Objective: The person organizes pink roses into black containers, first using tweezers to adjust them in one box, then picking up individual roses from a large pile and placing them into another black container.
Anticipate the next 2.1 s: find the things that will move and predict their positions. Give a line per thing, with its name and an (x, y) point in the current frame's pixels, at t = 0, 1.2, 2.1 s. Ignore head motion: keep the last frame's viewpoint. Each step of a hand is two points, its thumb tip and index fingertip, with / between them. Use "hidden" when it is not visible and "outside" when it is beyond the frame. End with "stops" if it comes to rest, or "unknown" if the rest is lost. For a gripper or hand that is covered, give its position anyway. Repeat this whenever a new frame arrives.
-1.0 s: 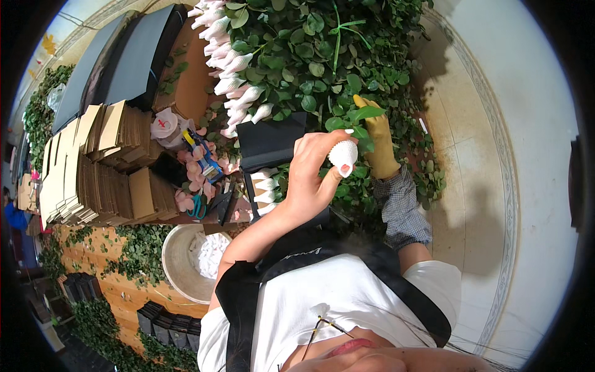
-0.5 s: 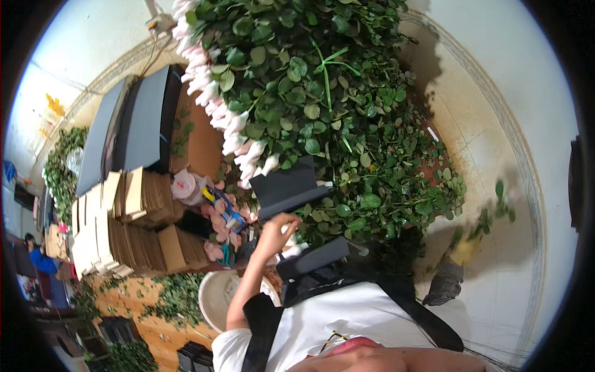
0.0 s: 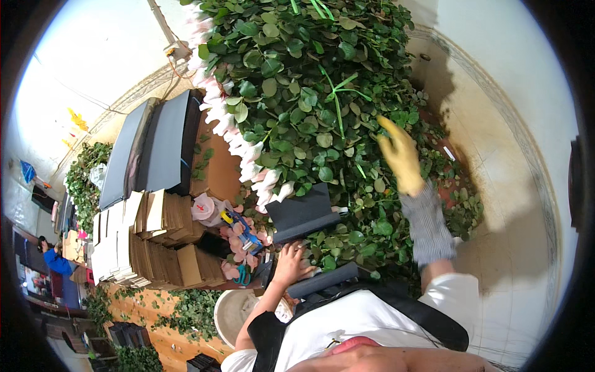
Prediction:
pink rose with white net sleeve: hidden (340, 230) (322, 270)
left hand: (313, 266)/(304, 247) (319, 261)/(308, 242) (314, 276)/(307, 278)
right hand: (381, 137)/(382, 118) (385, 219)/(378, 214) (324, 271)/(329, 265)

